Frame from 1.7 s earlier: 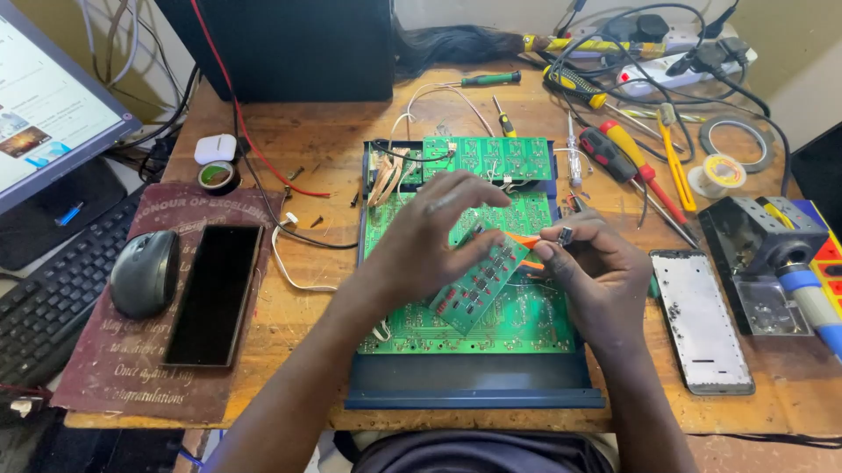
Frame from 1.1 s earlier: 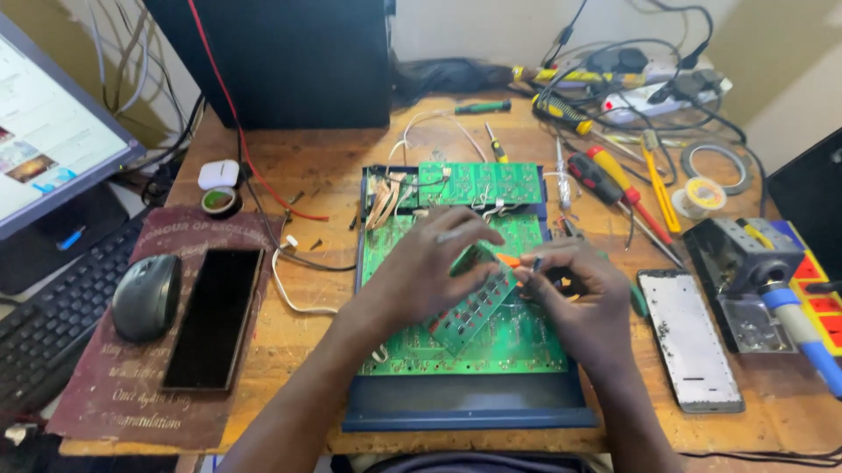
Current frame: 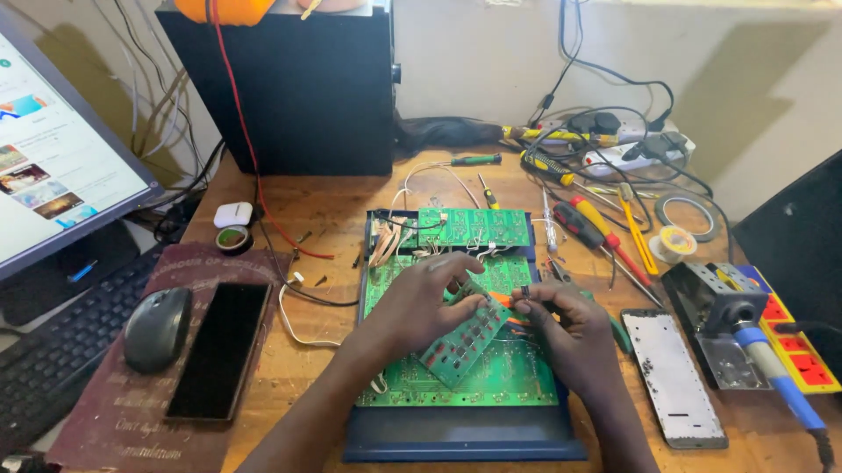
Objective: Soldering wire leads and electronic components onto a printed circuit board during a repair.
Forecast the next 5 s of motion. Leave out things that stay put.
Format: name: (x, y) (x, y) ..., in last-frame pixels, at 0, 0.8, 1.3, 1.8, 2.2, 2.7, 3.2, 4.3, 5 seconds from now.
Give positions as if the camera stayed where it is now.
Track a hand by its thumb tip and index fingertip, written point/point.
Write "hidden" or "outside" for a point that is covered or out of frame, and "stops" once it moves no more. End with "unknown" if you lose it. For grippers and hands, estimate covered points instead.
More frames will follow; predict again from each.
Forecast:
small green circuit board: (464, 336) (463, 336) (461, 337) (459, 332) (461, 336) (463, 341) (461, 343) (462, 331) (487, 299)
small black and silver component: (524, 292) (518, 292) (516, 296) (516, 297) (514, 298) (522, 294) (520, 308) (545, 297) (552, 268)
left hand: (485, 303)/(483, 275) (483, 298)/(487, 271) (487, 294)/(490, 271) (482, 293)/(488, 273) (484, 301)/(497, 288) (497, 301)/(507, 292) (498, 303)/(500, 297) (477, 324)/(483, 294) (501, 296)/(474, 284)
right hand: (521, 307)/(517, 300) (518, 300)/(516, 294) (521, 299)/(515, 294) (517, 304)/(514, 299) (515, 308)/(515, 300) (512, 304)/(513, 299) (503, 316)/(513, 291) (525, 296)/(525, 287) (530, 270)/(527, 267)

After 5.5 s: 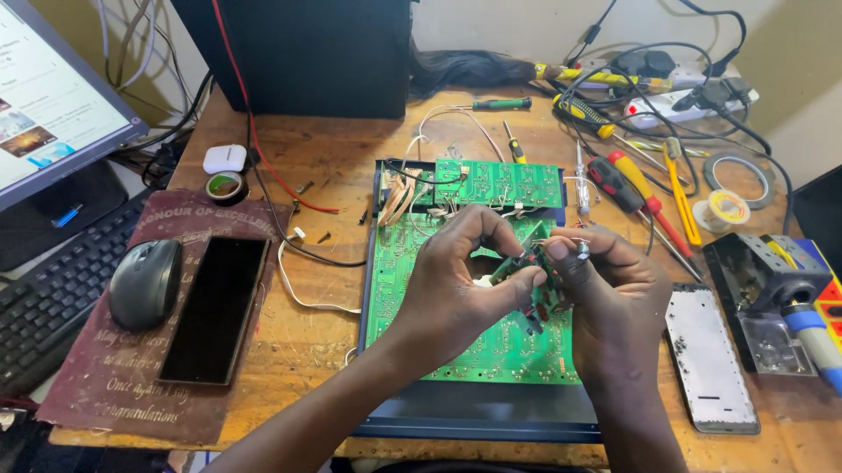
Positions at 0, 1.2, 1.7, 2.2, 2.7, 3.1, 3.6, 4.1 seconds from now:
small green circuit board: (530, 273) (529, 272) (530, 271) (530, 270) (531, 271) (531, 272) (536, 260) (560, 270)
small black and silver component: (581, 250) (577, 253) (578, 258) (575, 260) (578, 260) (580, 260) (606, 246) (622, 250)
left hand: (541, 274)/(511, 261) (546, 280)/(517, 265) (545, 280)/(519, 265) (547, 279)/(518, 264) (549, 281)/(519, 267) (551, 285)/(519, 265) (565, 299)/(541, 267) (583, 315)/(591, 294)
right hand: (554, 247)/(557, 241) (553, 246)/(561, 244) (550, 248)/(559, 242) (548, 248)/(558, 242) (548, 248)/(559, 241) (551, 245)/(560, 243) (589, 244)/(572, 246) (617, 246)/(591, 233)

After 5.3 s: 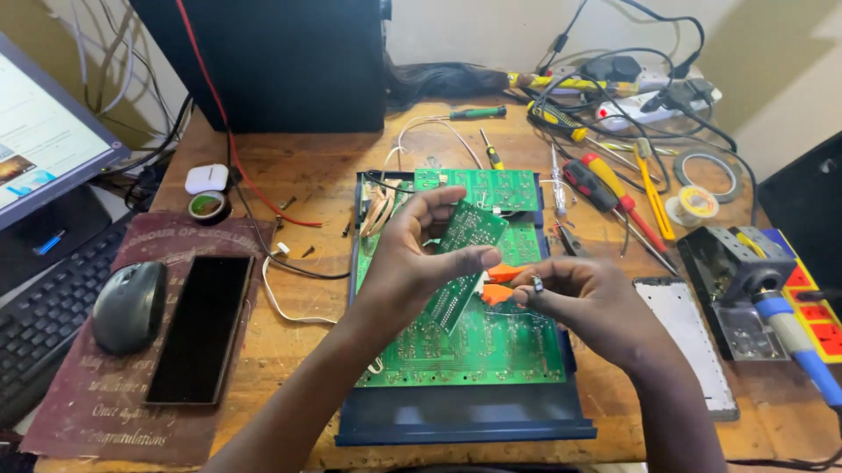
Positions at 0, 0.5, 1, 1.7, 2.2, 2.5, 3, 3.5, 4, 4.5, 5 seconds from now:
small green circuit board: (463, 265) (484, 275) (482, 272) (481, 269) (487, 281) stops
blue soldering iron: (788, 328) (788, 328) (822, 336) outside (654, 323) (631, 332) (625, 332) (607, 348) (606, 351) (611, 352) (602, 354)
left hand: (497, 255)/(468, 194) (503, 259)/(499, 223) (502, 249)/(468, 218) (490, 254)/(476, 209) (493, 273)/(503, 234) (487, 274)/(502, 237) stops
right hand: (516, 296)/(513, 289) (719, 326)/(719, 314) (829, 336)/(816, 330) outside (632, 318)/(649, 309) (606, 326)/(624, 318) (599, 325)/(618, 317) (579, 339)/(598, 340) (581, 342)/(599, 340) (586, 345)/(607, 340) (574, 348)/(592, 346)

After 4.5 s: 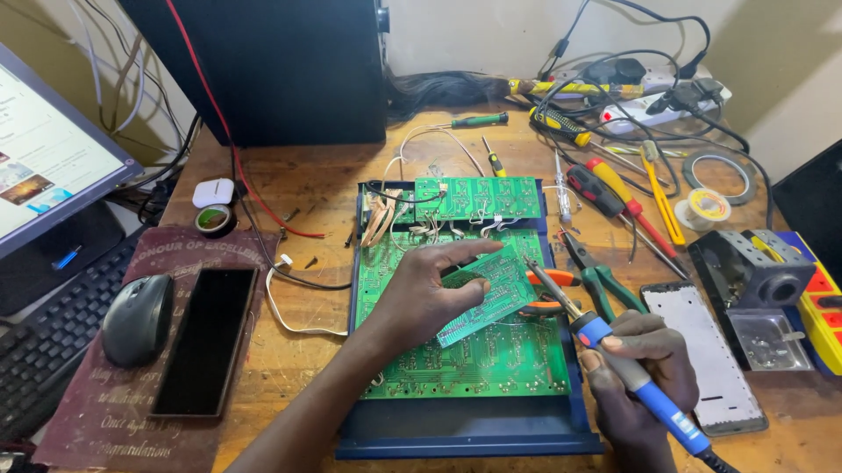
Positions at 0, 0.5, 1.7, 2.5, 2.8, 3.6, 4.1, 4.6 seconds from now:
right hand: (592, 352)/(613, 347) (579, 356)/(598, 354) (579, 355)/(595, 353) (597, 358)/(619, 357) (586, 357)/(605, 355) (588, 360)/(607, 358) (586, 364)/(604, 361) (579, 365)/(596, 364)

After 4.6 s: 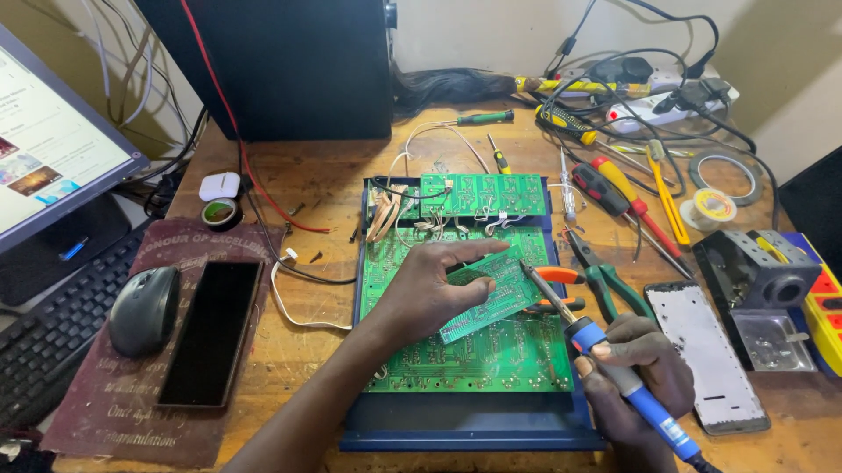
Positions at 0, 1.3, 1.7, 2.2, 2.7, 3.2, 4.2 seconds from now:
blue soldering iron: (613, 367) (624, 356) (648, 352) (651, 348) (648, 347) (648, 346) (660, 347)
right hand: (584, 362)/(600, 361) (599, 344)/(619, 346) (625, 343)/(645, 341) (633, 336)/(646, 334) (629, 334)/(645, 333) (629, 335)/(644, 332) (645, 335)/(659, 334)

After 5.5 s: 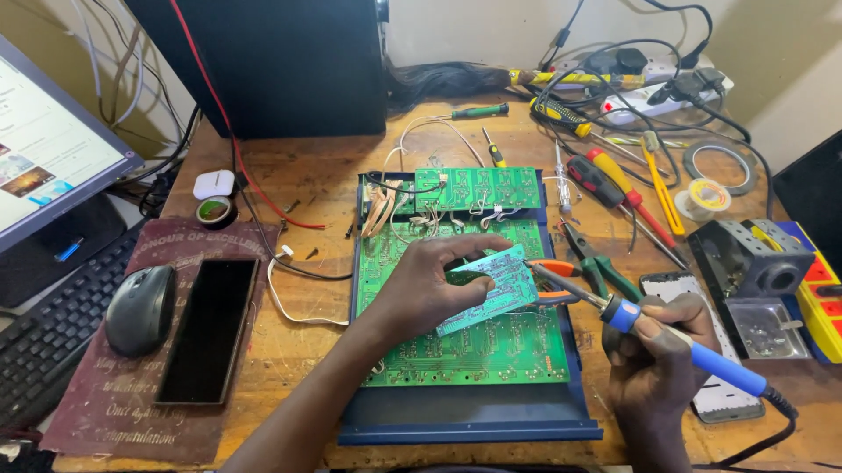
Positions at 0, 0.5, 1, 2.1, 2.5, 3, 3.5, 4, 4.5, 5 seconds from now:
small green circuit board: (487, 289) (487, 290) (488, 290) (489, 290) (488, 290) (489, 291) (490, 291) (491, 290) (499, 288) (499, 276)
blue soldering iron: (659, 335) (658, 335) (657, 337) (670, 338) (671, 336) (667, 336) (656, 351) (694, 337) (720, 328) (762, 343)
left hand: (487, 283)/(511, 245) (489, 285)/(511, 246) (488, 285)/(512, 247) (491, 286)/(512, 245) (489, 287)/(514, 247) (493, 287)/(515, 248) (493, 285)/(514, 246) (493, 286)/(516, 248) (497, 286)/(514, 246) (508, 290)/(508, 227)
right hand: (647, 326)/(653, 325) (647, 326)/(653, 325) (642, 329)/(653, 328) (658, 328)/(666, 327) (659, 329)/(664, 328) (652, 323)/(662, 328) (635, 338)/(653, 342) (689, 328)/(696, 327) (697, 325)/(724, 308) (738, 333)/(766, 330)

